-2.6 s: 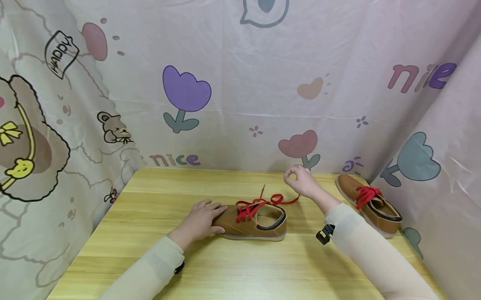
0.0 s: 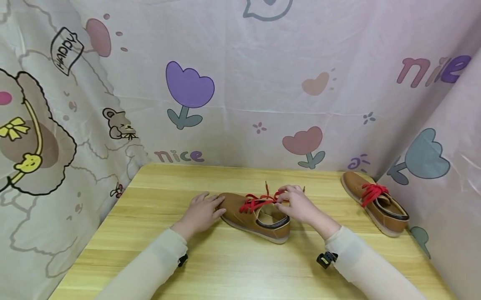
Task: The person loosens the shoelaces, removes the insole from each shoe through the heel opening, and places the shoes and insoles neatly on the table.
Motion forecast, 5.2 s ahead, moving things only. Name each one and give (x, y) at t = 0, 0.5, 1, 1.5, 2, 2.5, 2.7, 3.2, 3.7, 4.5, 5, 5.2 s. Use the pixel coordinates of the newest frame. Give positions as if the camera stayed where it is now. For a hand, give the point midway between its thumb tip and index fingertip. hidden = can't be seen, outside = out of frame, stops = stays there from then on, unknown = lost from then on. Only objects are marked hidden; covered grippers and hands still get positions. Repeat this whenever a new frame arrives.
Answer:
left hand: (219, 205) (226, 197) (226, 201) (233, 192) (232, 197) (236, 198) (237, 196) (237, 194) (239, 201) (232, 205) (235, 206) (239, 203)
right hand: (273, 208) (274, 215) (270, 212) (269, 217) (267, 211) (264, 215) (263, 216) (261, 212) (260, 205) (270, 205) (266, 205) (262, 203)

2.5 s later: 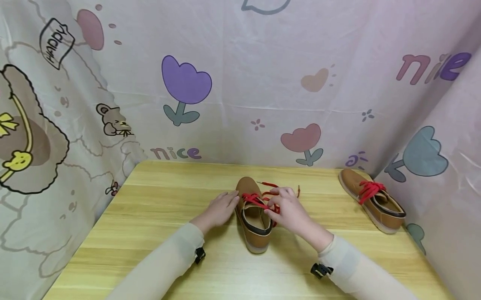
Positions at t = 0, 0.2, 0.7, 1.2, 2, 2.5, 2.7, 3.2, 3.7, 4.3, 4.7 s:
left hand: (234, 196) (235, 194) (235, 192) (237, 199) (230, 203) (233, 204) (237, 201) (229, 195) (221, 197) (230, 200) (225, 190)
right hand: (262, 213) (261, 214) (259, 210) (258, 204) (268, 203) (264, 203) (261, 202) (266, 199) (267, 197) (259, 198) (260, 205)

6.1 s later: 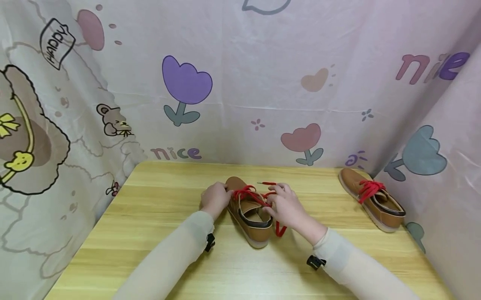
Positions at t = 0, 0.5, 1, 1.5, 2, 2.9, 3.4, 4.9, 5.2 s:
left hand: (226, 189) (224, 181) (219, 187) (214, 193) (214, 198) (214, 206) stops
right hand: (262, 211) (264, 215) (269, 213) (270, 201) (274, 208) (264, 202) (254, 209) (252, 205) (257, 202)

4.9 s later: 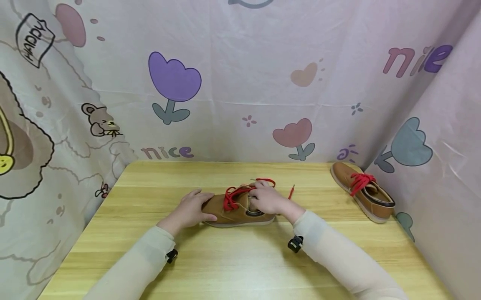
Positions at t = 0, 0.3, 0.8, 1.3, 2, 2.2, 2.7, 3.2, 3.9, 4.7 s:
tan insole: hidden (253, 201) (253, 199) (255, 196) (260, 195) (266, 193) (287, 195) (301, 192) (305, 181) (304, 182)
right hand: (245, 202) (250, 199) (248, 195) (255, 190) (264, 183) (273, 185) (291, 188) (301, 186) (305, 178) (305, 181)

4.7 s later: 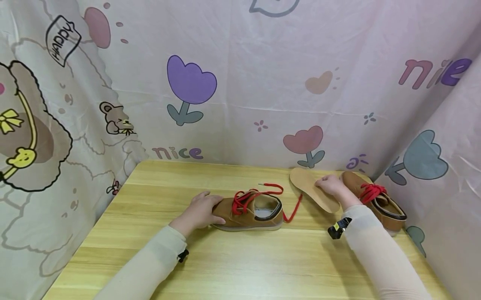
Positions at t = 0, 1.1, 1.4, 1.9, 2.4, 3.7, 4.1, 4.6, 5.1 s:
left hand: (219, 211) (219, 212) (218, 211) (219, 211) (218, 211) (220, 206) (217, 199) (212, 198) unknown
right hand: (315, 188) (320, 194) (321, 192) (312, 189) (297, 192) (276, 208) (275, 209) (272, 210) (267, 215)

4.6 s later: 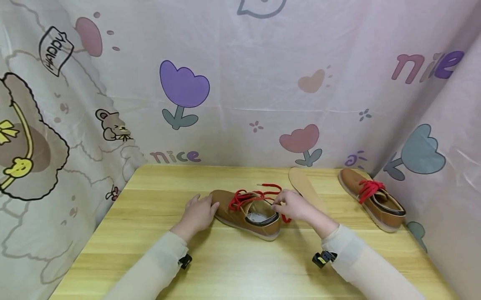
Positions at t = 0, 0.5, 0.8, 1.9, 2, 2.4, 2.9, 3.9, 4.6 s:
right hand: (269, 210) (264, 216) (262, 208) (252, 216) (250, 217) (246, 218) (247, 217) (257, 216) (265, 213)

